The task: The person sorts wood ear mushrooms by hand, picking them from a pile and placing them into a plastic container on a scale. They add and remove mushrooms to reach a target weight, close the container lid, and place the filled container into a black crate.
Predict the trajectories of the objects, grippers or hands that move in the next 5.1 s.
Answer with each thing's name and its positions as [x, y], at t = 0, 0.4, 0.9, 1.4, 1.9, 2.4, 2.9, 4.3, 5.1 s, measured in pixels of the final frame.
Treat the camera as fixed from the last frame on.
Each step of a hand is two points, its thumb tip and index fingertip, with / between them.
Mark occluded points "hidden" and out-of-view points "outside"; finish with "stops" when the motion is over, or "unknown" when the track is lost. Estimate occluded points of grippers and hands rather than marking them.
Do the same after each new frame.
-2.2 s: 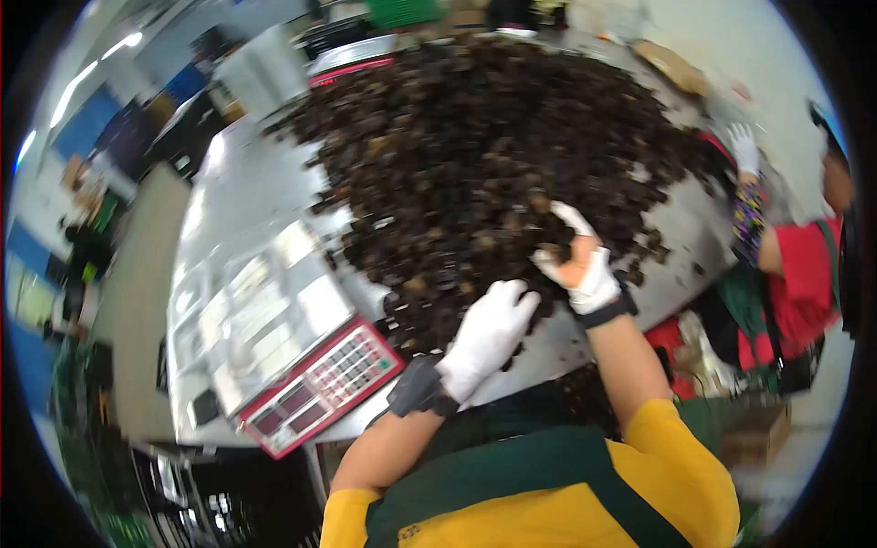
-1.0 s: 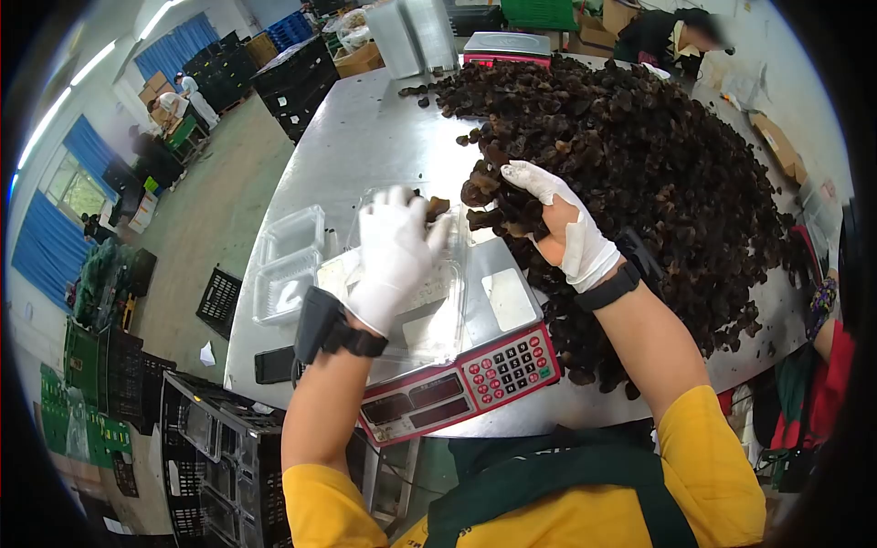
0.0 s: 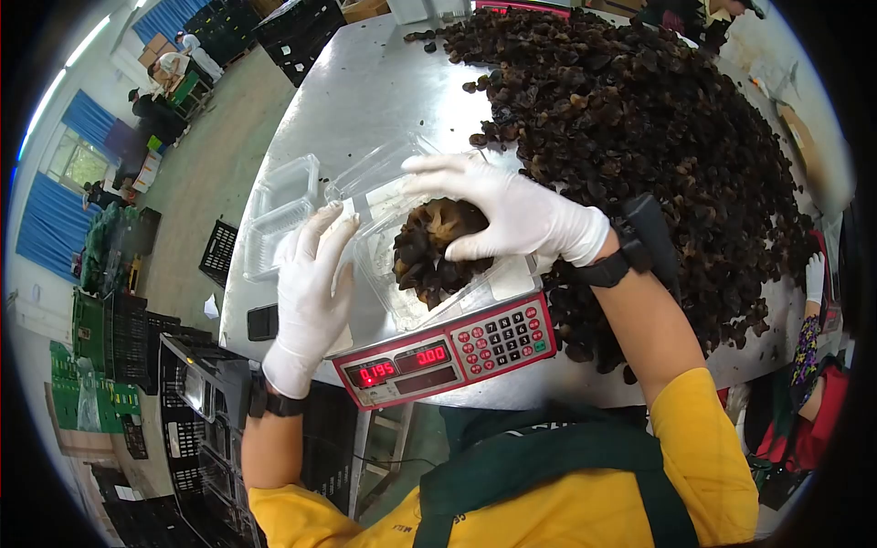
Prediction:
handful of wood ear mushrooms: hidden hidden hidden [608, 280] [609, 234] [428, 233] [419, 246] hidden hidden
left hand: [341, 264]/[358, 223] [419, 252]/[437, 203] [413, 254]/[422, 199] [393, 261]/[404, 209] [420, 249]/[442, 196] [372, 258]/[371, 251] [350, 272]/[339, 267] [419, 255]/[432, 237] [325, 237]/[316, 202]
right hand: [454, 251]/[404, 190] [478, 210]/[459, 188] [588, 355]/[581, 306] [606, 266]/[602, 261] [608, 196]/[587, 190] [399, 218]/[397, 202] [425, 231]/[409, 214] [605, 380]/[609, 373] [751, 387]/[752, 384]

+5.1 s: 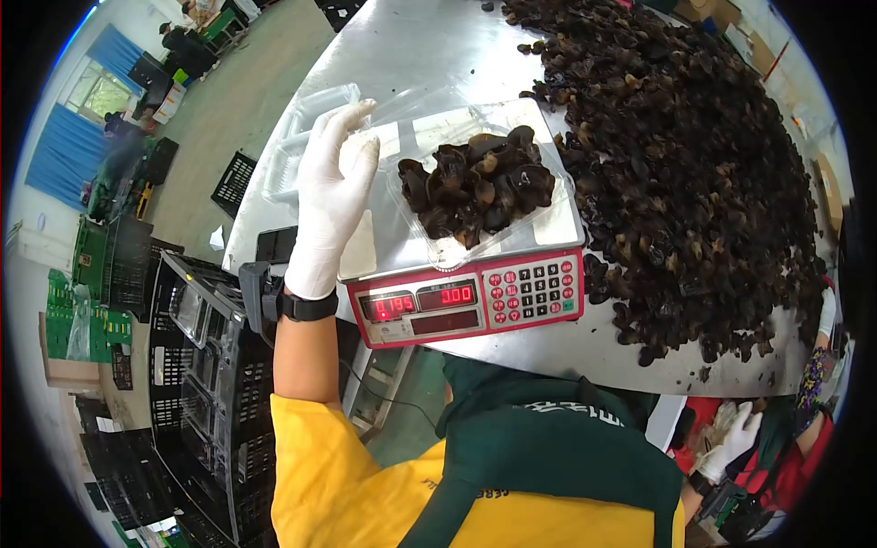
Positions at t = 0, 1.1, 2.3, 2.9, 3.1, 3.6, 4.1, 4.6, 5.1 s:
clear plastic clamshell container: [469, 178] [461, 165] [482, 196] [481, 198] [486, 210] [481, 209] [489, 242] [487, 231] [484, 230]
left hand: [373, 145]/[371, 107] [375, 119]/[371, 88] [428, 234]/[422, 188] [443, 268]/[421, 200] [438, 285]/[428, 214] [446, 279]/[410, 216] [434, 333]/[377, 269] [414, 318]/[370, 263] [420, 299]/[376, 255]
right hand: [747, 405]/[747, 403] [634, 312]/[640, 304] [549, 279]/[560, 269] [578, 198]/[557, 173] [589, 202]/[568, 178] [575, 208]/[557, 190] [571, 251]/[557, 221] [560, 254]/[555, 224] [563, 248]/[556, 222]

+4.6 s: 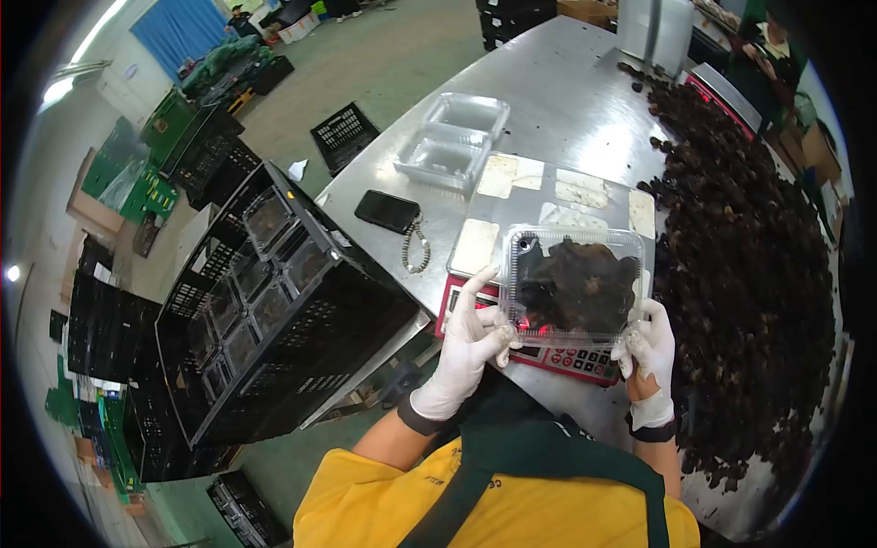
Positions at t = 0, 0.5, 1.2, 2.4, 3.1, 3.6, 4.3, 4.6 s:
clear plastic clamshell container: [573, 285] [580, 282] [617, 267] [559, 295] [240, 279] hidden hidden hidden
clear plastic clamshell container: [454, 141] [454, 141] [454, 141] [454, 141] [454, 141] [454, 141] [475, 117] [469, 125]
left hand: [508, 328]/[487, 268] [519, 315]/[496, 265] [555, 266]/[558, 230] [528, 332]/[496, 256] [226, 266]/[214, 256] [458, 145]/[456, 138] [465, 146]/[461, 146] [456, 138]/[447, 136]
right hand: [629, 328]/[633, 304] [633, 325]/[633, 303] [602, 339]/[581, 341] [593, 381]/[597, 388] [630, 344]/[621, 335] [652, 523]/[714, 416] [683, 441]/[699, 424] [699, 460]/[713, 449]

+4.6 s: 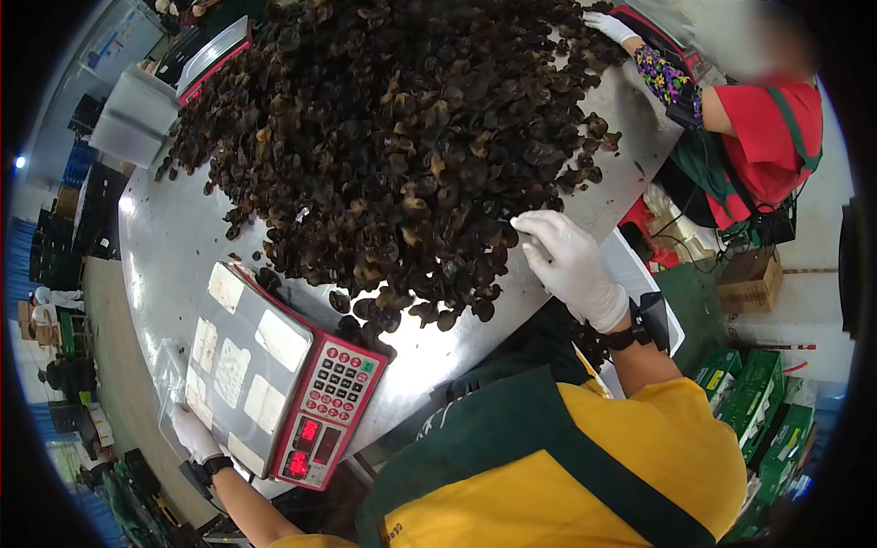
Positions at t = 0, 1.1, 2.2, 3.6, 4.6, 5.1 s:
clear plastic clamshell container: [173, 388] [225, 357] [247, 332] stops
handful of wood ear mushrooms: hidden [382, 226] [209, 318] [242, 358] stops
left hand: [182, 405]/[181, 410] [234, 438]/[208, 409] [201, 388]/[153, 363] [279, 416]/[248, 402] [214, 369]/[203, 367] [191, 378]/[180, 361]
right hand: [524, 248]/[515, 225] [384, 234]/[384, 221] [164, 325]/[175, 336] [266, 424]/[239, 392] [188, 277]/[181, 280] [216, 323]/[216, 308]

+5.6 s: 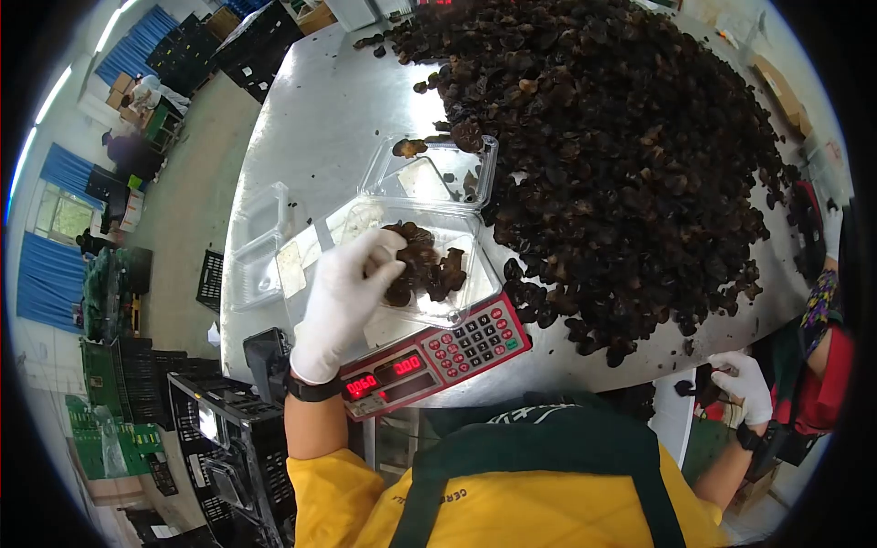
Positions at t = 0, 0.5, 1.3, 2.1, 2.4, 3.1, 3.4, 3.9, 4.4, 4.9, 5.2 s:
left hand: [397, 272]/[397, 247] [397, 243]/[409, 226] [412, 158]/[405, 152] [465, 149]/[477, 135] [477, 155]/[486, 139] [506, 300]/[524, 277] [555, 366]/[570, 350] [580, 362]/[582, 351] [575, 363]/[586, 353] [568, 365]/[579, 356] [559, 371]/[573, 361]
right hand: [715, 379]/[712, 366] [689, 349]/[680, 328] [684, 351]/[677, 331] [589, 358]/[585, 311] [587, 350]/[585, 300] [606, 347]/[621, 333] [607, 340]/[623, 331] [614, 326]/[619, 322] [676, 323]/[676, 319] [682, 366]/[699, 331] [585, 356]/[594, 305]

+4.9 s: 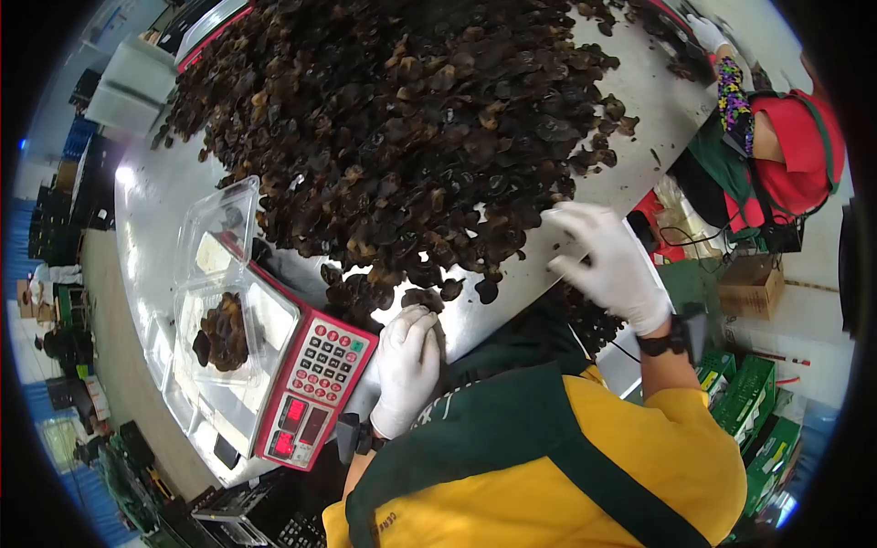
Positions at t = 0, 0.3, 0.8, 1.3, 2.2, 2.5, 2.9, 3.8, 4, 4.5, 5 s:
handful of wood ear mushrooms: hidden hidden hidden hidden hidden [444, 251] [460, 192] [227, 336] [234, 330] stops
left hand: [430, 332]/[433, 318] [419, 345]/[422, 330] [430, 319]/[433, 299] [425, 323]/[433, 303] [385, 361]/[388, 345] [344, 383]/[344, 367] [221, 398]/[213, 362] [256, 393]/[243, 376] [256, 394]/[242, 375] [233, 371]/[210, 348] [234, 376]/[217, 353]
right hand: [560, 265]/[553, 216] [438, 315]/[404, 266] [474, 245]/[456, 223] [480, 215]/[483, 209] [426, 285]/[406, 252] [435, 274]/[425, 261] [424, 177]/[410, 184] [187, 362]/[182, 337] [217, 284]/[207, 261] [436, 327]/[403, 288] [397, 303]/[384, 295]

